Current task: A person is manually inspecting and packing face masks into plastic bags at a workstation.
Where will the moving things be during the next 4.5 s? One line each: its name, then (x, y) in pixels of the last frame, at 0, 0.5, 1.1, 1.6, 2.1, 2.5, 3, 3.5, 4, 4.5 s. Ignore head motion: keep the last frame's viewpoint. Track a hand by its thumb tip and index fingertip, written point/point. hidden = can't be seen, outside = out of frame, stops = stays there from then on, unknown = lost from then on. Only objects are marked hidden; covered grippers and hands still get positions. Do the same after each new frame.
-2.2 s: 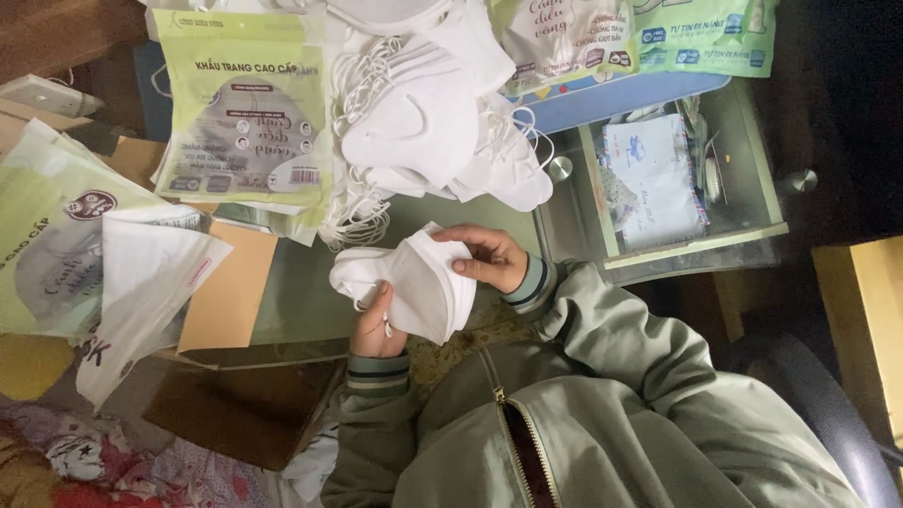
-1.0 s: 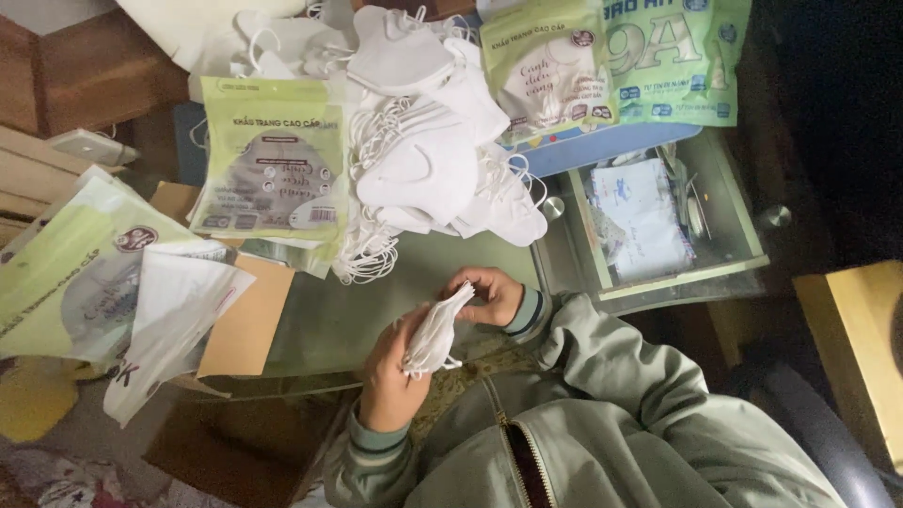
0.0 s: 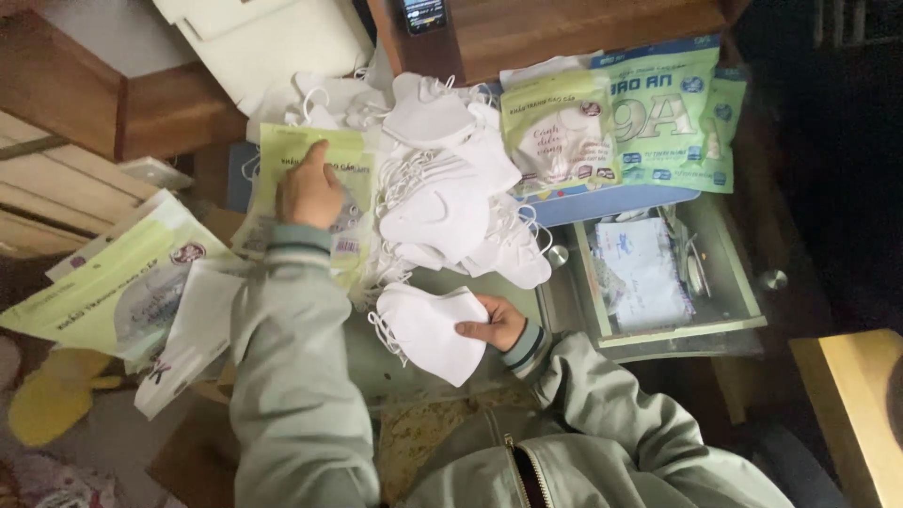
small stack of white masks: (432, 332) (433, 327) (501, 302) (507, 345) (507, 339) (502, 351) (497, 356) (441, 356) (474, 375) (471, 373)
light green plastic mask bag: (313, 195) (313, 200) (408, 323) (420, 336) (411, 346) (419, 349) (434, 350) (440, 350) (464, 351) (469, 353)
left hand: (329, 167)/(328, 148) (336, 146)/(318, 165) (420, 368)/(436, 323) (471, 341)/(469, 313) (458, 337)/(452, 311) (461, 344)/(457, 318) (475, 350)/(470, 321) (484, 357)/(484, 323) (493, 359)/(470, 330) (418, 337)/(432, 361)
right hand: (448, 327)/(445, 312) (447, 323)/(442, 306) (524, 306)/(523, 284) (526, 335)/(526, 310) (539, 338)/(520, 305) (514, 337)/(506, 311) (495, 349)/(493, 321) (476, 349)/(471, 325) (470, 362)/(465, 358) (497, 331)/(500, 309)

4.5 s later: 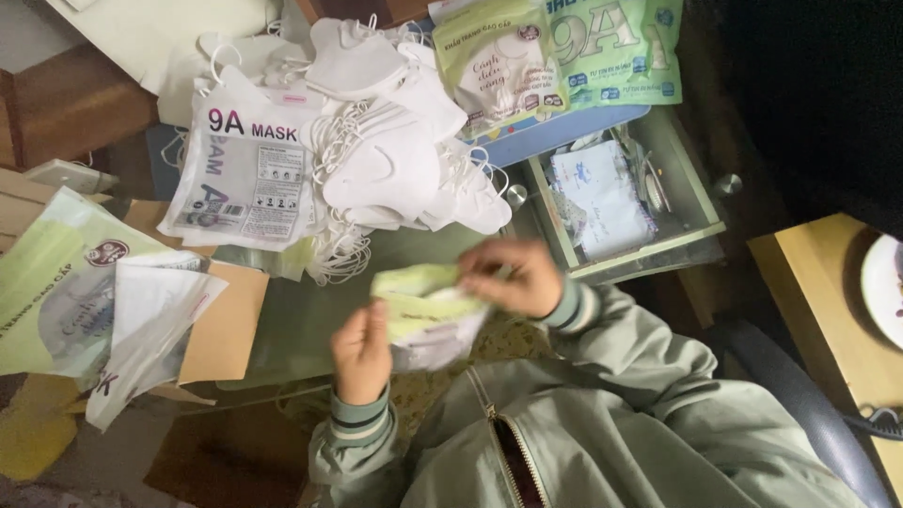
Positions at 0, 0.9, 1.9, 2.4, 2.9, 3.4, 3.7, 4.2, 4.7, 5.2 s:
small stack of white masks: (435, 336) (516, 281) (653, 172) (665, 169) stops
light green plastic mask bag: (430, 316) (495, 266) (646, 165) (658, 161) stops
thick bundle of white masks: (381, 168) (381, 168) (381, 168) (381, 168) (379, 174) (377, 179) (401, 244) (445, 269) (424, 277) (412, 209)
left hand: (380, 309)/(399, 330) (429, 304)/(422, 275) (407, 298)/(406, 282) (393, 299)/(395, 286) (391, 303)/(394, 292) (390, 303)/(394, 291) (366, 305)/(369, 295) (384, 284)/(370, 272) (404, 278)/(395, 255) (395, 219)/(370, 215)
right hand: (457, 290)/(458, 267) (534, 276)/(518, 250) (586, 199)/(599, 144) (473, 184)/(472, 143) (385, 175)/(412, 109) (405, 186)/(398, 126) (426, 227)/(418, 216) (477, 254)/(447, 246) (446, 253)/(420, 252) (469, 176)/(457, 158)

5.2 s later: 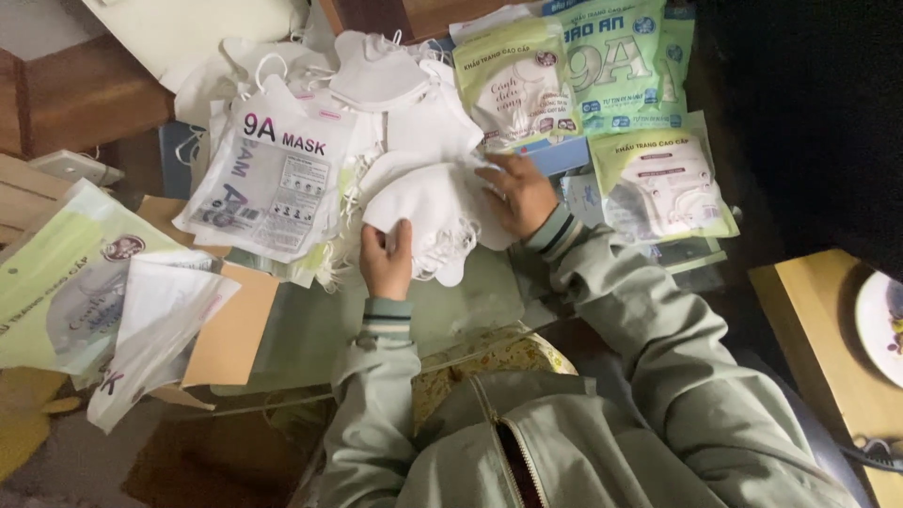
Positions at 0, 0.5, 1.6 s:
single white mask: hidden (401, 212) (414, 299)
left hand: (407, 223)/(382, 218) (399, 287)/(366, 266) (379, 302)/(384, 329)
right hand: (483, 185)/(473, 168) (410, 225)/(409, 162) (420, 279)/(421, 268)

